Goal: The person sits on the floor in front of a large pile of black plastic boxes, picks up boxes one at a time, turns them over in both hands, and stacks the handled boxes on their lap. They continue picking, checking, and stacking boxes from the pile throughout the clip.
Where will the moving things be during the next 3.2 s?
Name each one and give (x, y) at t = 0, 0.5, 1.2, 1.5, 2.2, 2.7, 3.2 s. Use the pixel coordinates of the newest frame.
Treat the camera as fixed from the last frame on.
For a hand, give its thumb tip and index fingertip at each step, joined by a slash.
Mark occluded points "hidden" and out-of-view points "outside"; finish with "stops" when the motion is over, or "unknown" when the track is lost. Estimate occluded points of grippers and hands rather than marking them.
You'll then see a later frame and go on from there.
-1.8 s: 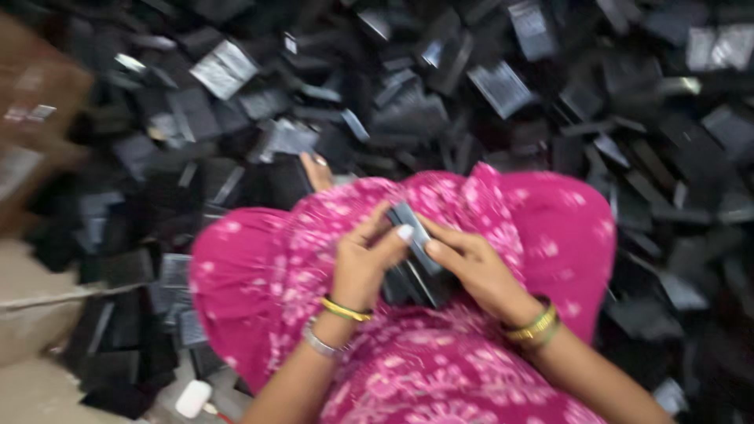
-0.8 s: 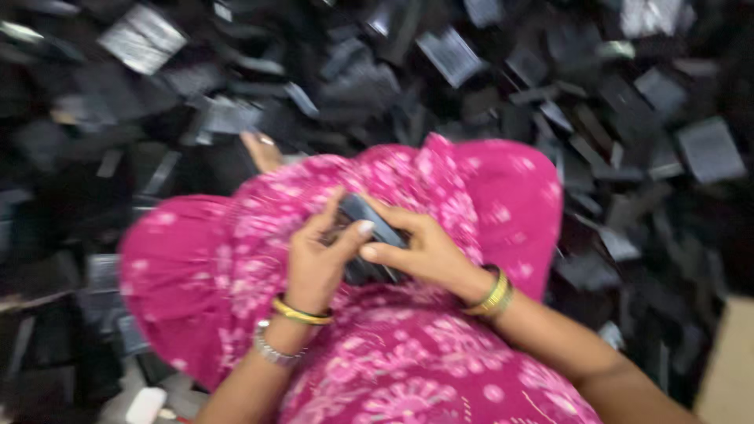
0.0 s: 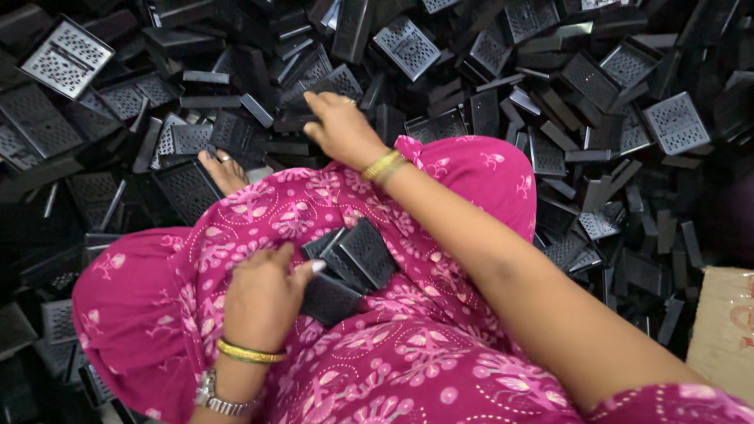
black plastic box half: (298, 113) (443, 152) (426, 121) (342, 170) (331, 187) (342, 204) (348, 231)
black perforated box half: (339, 85) (342, 102) (292, 132) (289, 156) (312, 196) (335, 209) (343, 229)
left hand: (311, 267)/(291, 256) (324, 129)/(334, 102) (294, 140)/(272, 144) (314, 170)/(314, 168) (315, 193)/(293, 147) (341, 207)/(307, 154) (330, 208)/(332, 178)
right hand: (307, 129)/(305, 103) (455, 165)/(453, 118) (410, 168)/(417, 107) (350, 206)/(338, 141) (358, 206)/(336, 168) (349, 242)/(337, 171) (375, 223)/(358, 184)

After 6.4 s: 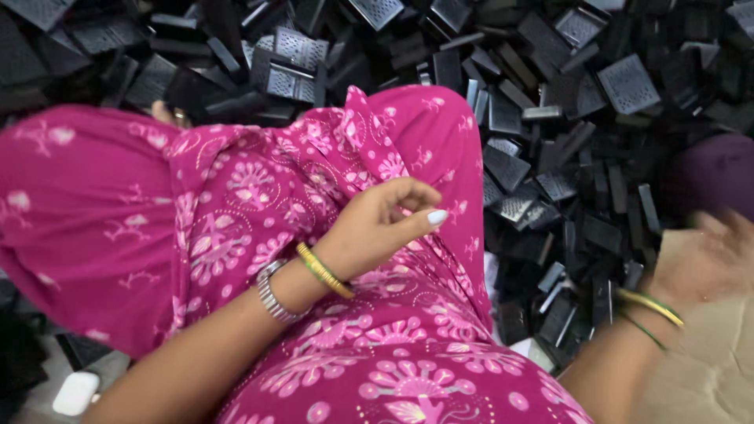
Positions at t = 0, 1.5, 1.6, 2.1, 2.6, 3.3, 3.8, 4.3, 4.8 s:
black perforated box half: hidden (325, 59) (295, 77) (263, 147) (280, 174) (277, 181) (287, 184) (295, 202) (304, 240)
black perforated box half: hidden (237, 69) (254, 116) (251, 156) (274, 182) (274, 188) (286, 190) (295, 206) (307, 241)
left hand: (439, 220)/(441, 206) (235, 98)/(225, 93) (232, 128)/(220, 114) (255, 165)/(242, 149) (281, 191)/(252, 147) (281, 195)/(256, 158) (291, 201)/(263, 164) (278, 210)/(280, 188) (259, 173)/(243, 164)

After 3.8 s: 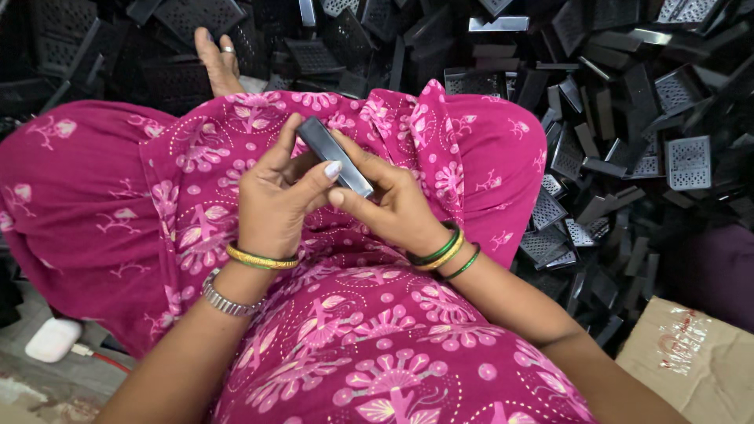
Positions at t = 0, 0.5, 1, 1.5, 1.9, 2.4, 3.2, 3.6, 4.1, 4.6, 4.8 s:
black perforated box half: (336, 157) (336, 177) (332, 221) stops
black perforated box half: (331, 163) (334, 180) (337, 220) (337, 220) (337, 220) (337, 220) (337, 220) (337, 220) (337, 220) hidden hidden
black plastic box half: hidden hidden hidden (234, 90) (268, 92) (317, 126) (349, 166) (346, 172) (366, 194) (356, 225) (354, 221)
black plastic box half: hidden hidden hidden hidden (296, 67) (334, 119) (358, 160) (362, 172) (371, 191) (356, 225) (354, 221)
left hand: (327, 170)/(301, 115) (308, 174)/(314, 148) (291, 122)/(273, 104) (187, 52)/(209, 48) (231, 63)/(245, 42) (312, 115)/(302, 68) (349, 165)/(329, 105) (351, 174)/(327, 112) (337, 180)/(341, 141) (357, 211)/(345, 188) (319, 173)/(307, 149)
right hand: (338, 195)/(336, 136) (361, 188)/(349, 157) (333, 80)/(325, 57) (294, 49)/(297, 41) (344, 79)/(335, 48) (356, 146)/(343, 103) (376, 192)/(363, 147) (379, 207)/(368, 157) (389, 203)/(359, 170) (362, 43)/(354, 14) (368, 41)/(355, 8)

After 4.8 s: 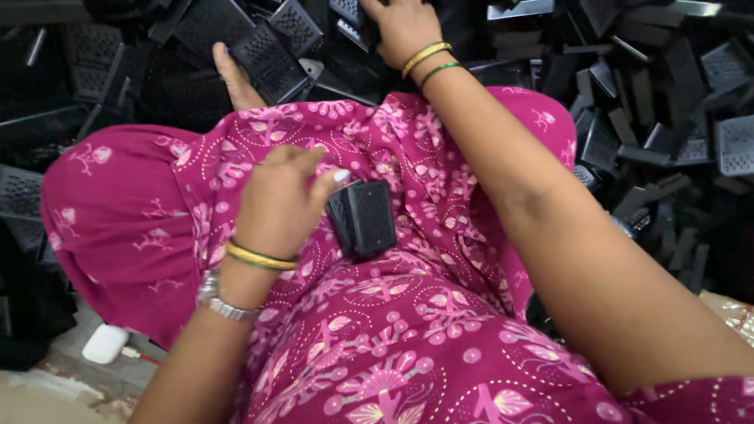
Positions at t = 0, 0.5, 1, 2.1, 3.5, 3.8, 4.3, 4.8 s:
black perforated box half: outside (342, 12) (322, 110) (362, 181) (370, 180) (364, 179) (361, 180) (366, 185)
black plastic box half: hidden hidden hidden (393, 157) (378, 175) (396, 164) (378, 179) (373, 180)
left hand: (336, 175)/(323, 152) (310, 137)/(307, 126) (322, 131)/(293, 84) (339, 154)/(334, 120) (352, 162)/(339, 132) (342, 156)/(331, 125) (342, 160)/(332, 128) (355, 172)/(335, 126)
right hand: (381, 35)/(366, 2) (375, 39)/outside (351, 135)/(358, 120) (394, 179)/(388, 134) (375, 201)/(370, 153) (402, 184)/(383, 141) (392, 197)/(374, 158) (392, 200)/(371, 163)

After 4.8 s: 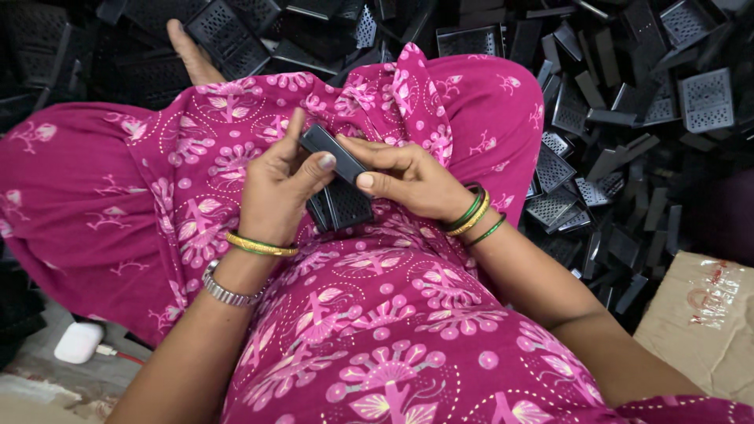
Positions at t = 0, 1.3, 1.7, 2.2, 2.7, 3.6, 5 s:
black perforated box half: (329, 160) (375, 212) stops
black plastic box half: (336, 154) (375, 212) stops
black perforated plastic box: hidden (327, 10) (300, 103) (324, 117) (324, 133) (334, 143) (386, 181)
left hand: (325, 155)/(303, 111) (337, 164)/(338, 142) (287, 115)/(268, 69) (278, 113)/(286, 112) (304, 132)/(284, 98) (315, 137)/(289, 83) (305, 120)/(305, 109)
right hand: (363, 181)/(340, 145) (330, 54)/(321, 43) (335, 115)/(328, 102) (358, 89)/(365, 41) (340, 146)/(334, 94) (352, 152)/(335, 112) (400, 185)/(376, 156)

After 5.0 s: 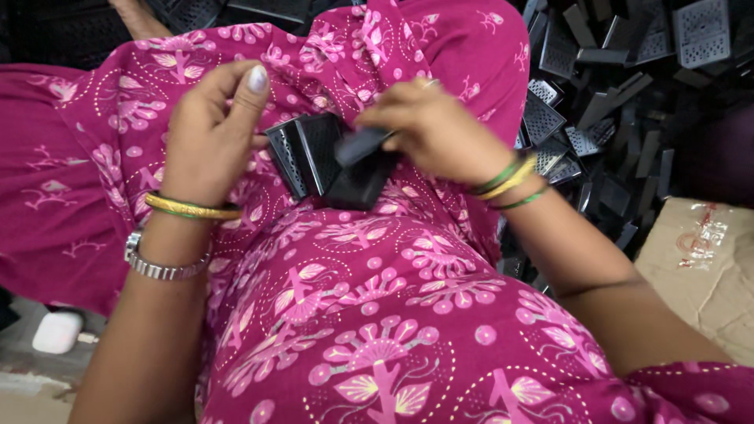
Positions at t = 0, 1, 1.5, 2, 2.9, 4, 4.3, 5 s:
black plastic box half: hidden outside outside (327, 67) (321, 94) (344, 129) (287, 228) (290, 212)
black plastic box half: hidden hidden outside (265, 60) (302, 96) (338, 134) (287, 228) (290, 212)
left hand: (270, 82)/(270, 69) outside outside (281, 64)/(272, 25) (296, 92)/(271, 33) (327, 125)/(332, 65) (199, 58)/(203, 36) (227, 28)/(199, 3)
right hand: (381, 148)/(354, 118) outside outside (343, 48)/(292, 34) (342, 108)/(322, 68) (358, 138)/(338, 90) (317, 219)/(286, 201) (303, 11)/(311, 10)

